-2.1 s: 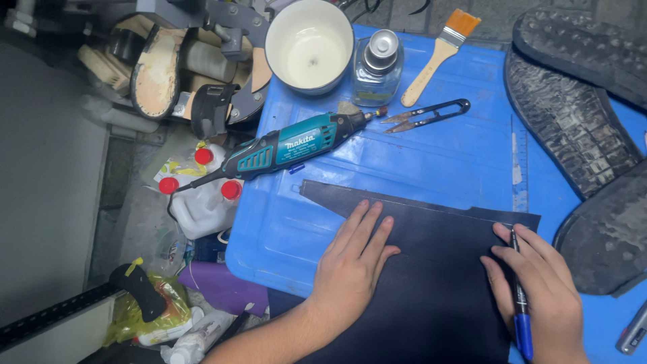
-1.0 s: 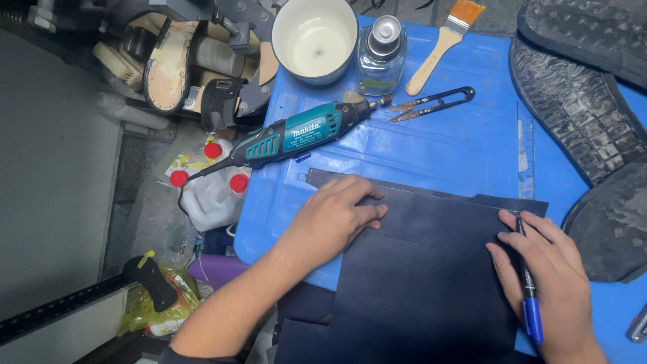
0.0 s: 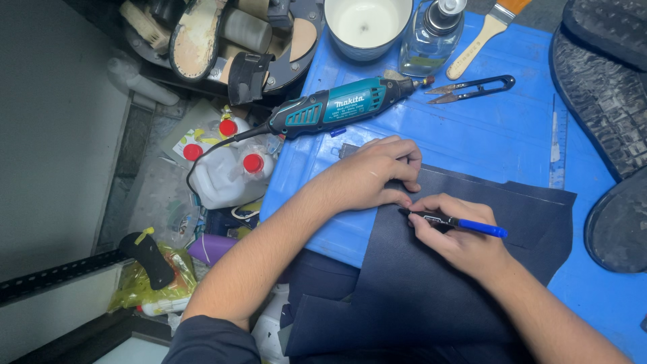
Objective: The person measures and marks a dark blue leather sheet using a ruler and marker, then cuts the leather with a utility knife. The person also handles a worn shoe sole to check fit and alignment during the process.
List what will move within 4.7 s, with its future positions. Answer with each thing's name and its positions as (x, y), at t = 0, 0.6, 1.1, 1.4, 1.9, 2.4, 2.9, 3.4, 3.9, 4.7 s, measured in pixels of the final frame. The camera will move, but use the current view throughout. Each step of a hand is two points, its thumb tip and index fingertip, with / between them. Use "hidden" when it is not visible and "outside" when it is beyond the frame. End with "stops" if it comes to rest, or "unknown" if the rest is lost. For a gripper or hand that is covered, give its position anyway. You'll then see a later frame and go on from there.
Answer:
black marker with blue cap: (453, 222) (447, 233) (451, 226) (543, 264) (512, 270) (460, 226) (458, 227) (609, 295) outside outside
small dark blue leather strip: (473, 197) (472, 197) (473, 196) (480, 202) (490, 203) (462, 188) (467, 188) (427, 180) (408, 198) (527, 149)
left hand: (408, 210)/(409, 191) (409, 211)/(411, 190) (407, 210)/(409, 191) (408, 210)/(411, 189) (412, 196)/(420, 171) (409, 189)/(413, 171) (411, 189)/(416, 171) (354, 156)/(359, 145) (351, 205)/(351, 173) (498, 127)/(500, 101)
right hand: (413, 221)/(414, 206) (407, 228)/(412, 211) (410, 224)/(412, 211) (502, 236)/(493, 223) (470, 256)/(460, 240) (414, 222)/(414, 212) (414, 224)/(417, 214) (570, 257)/(565, 240) outside outside

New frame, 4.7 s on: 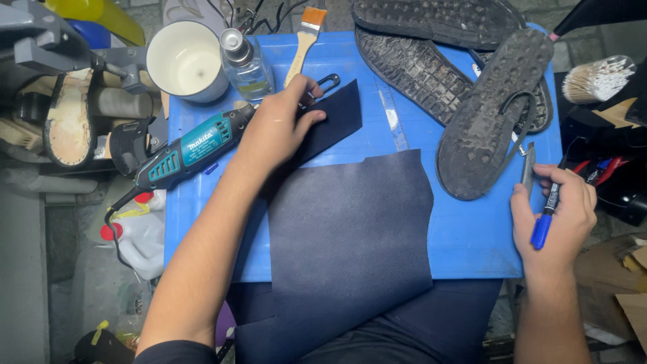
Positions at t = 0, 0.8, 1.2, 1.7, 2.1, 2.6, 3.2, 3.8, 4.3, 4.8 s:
black marker with blue cap: (550, 205) (542, 181) (467, 192) (441, 244) (460, 240) (452, 227) (455, 219) (453, 220) (465, 224) (426, 269)
clear plastic ruler: (391, 118) (391, 118) (391, 123) (402, 132) (408, 97) (379, 169) (387, 200) (383, 201) (362, 216) (355, 234)
left hand: (325, 116)/(316, 95) (248, 161)/(245, 151) (373, 131)/(393, 120) (389, 119)/(394, 111) (396, 100)/(408, 80) (366, 207)/(370, 181) (388, 220)/(400, 163) (378, 197)/(394, 188) (338, 216)/(344, 207) (301, 161)/(288, 117)
right hand: (521, 190)/(538, 178) (519, 164)/(531, 156) (451, 162)/(445, 151) (418, 230)/(422, 216) (439, 222)/(440, 207) (431, 212)/(433, 196) (434, 202)/(436, 185) (434, 203)/(435, 187) (442, 202)/(441, 190) (402, 259)/(401, 247)

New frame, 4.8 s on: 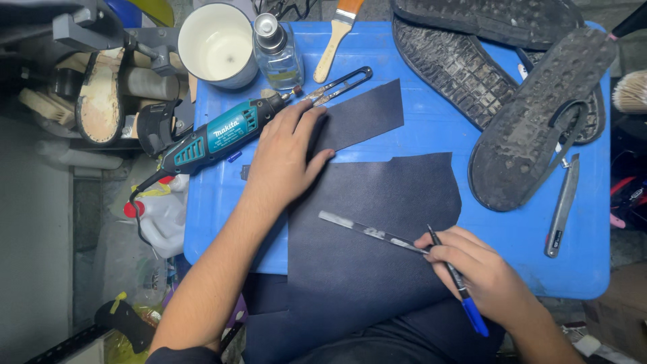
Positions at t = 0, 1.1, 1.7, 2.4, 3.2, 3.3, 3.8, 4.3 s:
black marker with blue cap: (457, 281) (471, 222) (468, 221) (460, 223) (465, 224) (468, 223) stops
small dark blue leather strip: (346, 121) (393, 183) (393, 180) (393, 180) (390, 180) (390, 180) (365, 191) (355, 196)
clear plastic ruler: (382, 236) (503, 110) stops
left hand: (331, 154)/(321, 107) (372, 169)/(373, 158) (367, 171)/(367, 162) (355, 195)/(357, 175) (356, 199)/(357, 175) (356, 201)/(357, 175) (313, 194)/(314, 177) (317, 203)/(320, 184)
right hand: (430, 267)/(431, 255) (447, 201)/(453, 195) (437, 202)/(447, 195) (435, 208)/(443, 198) (442, 202)/(445, 194) (437, 200)/(446, 195) (436, 202)/(454, 193) (433, 202)/(452, 193)

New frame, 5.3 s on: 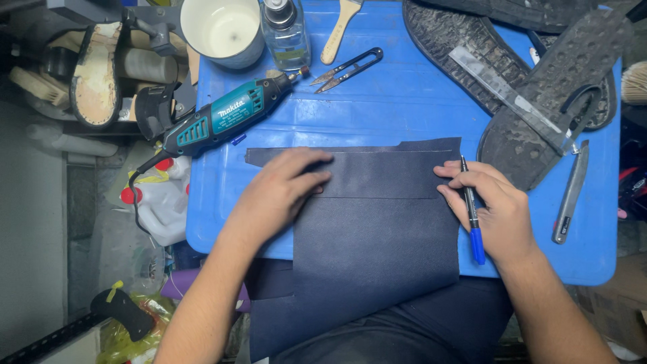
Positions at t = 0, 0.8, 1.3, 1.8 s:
left hand: (320, 194)/(331, 174) (372, 204)/(384, 163) (380, 207)/(388, 166) (406, 188)/(386, 171)

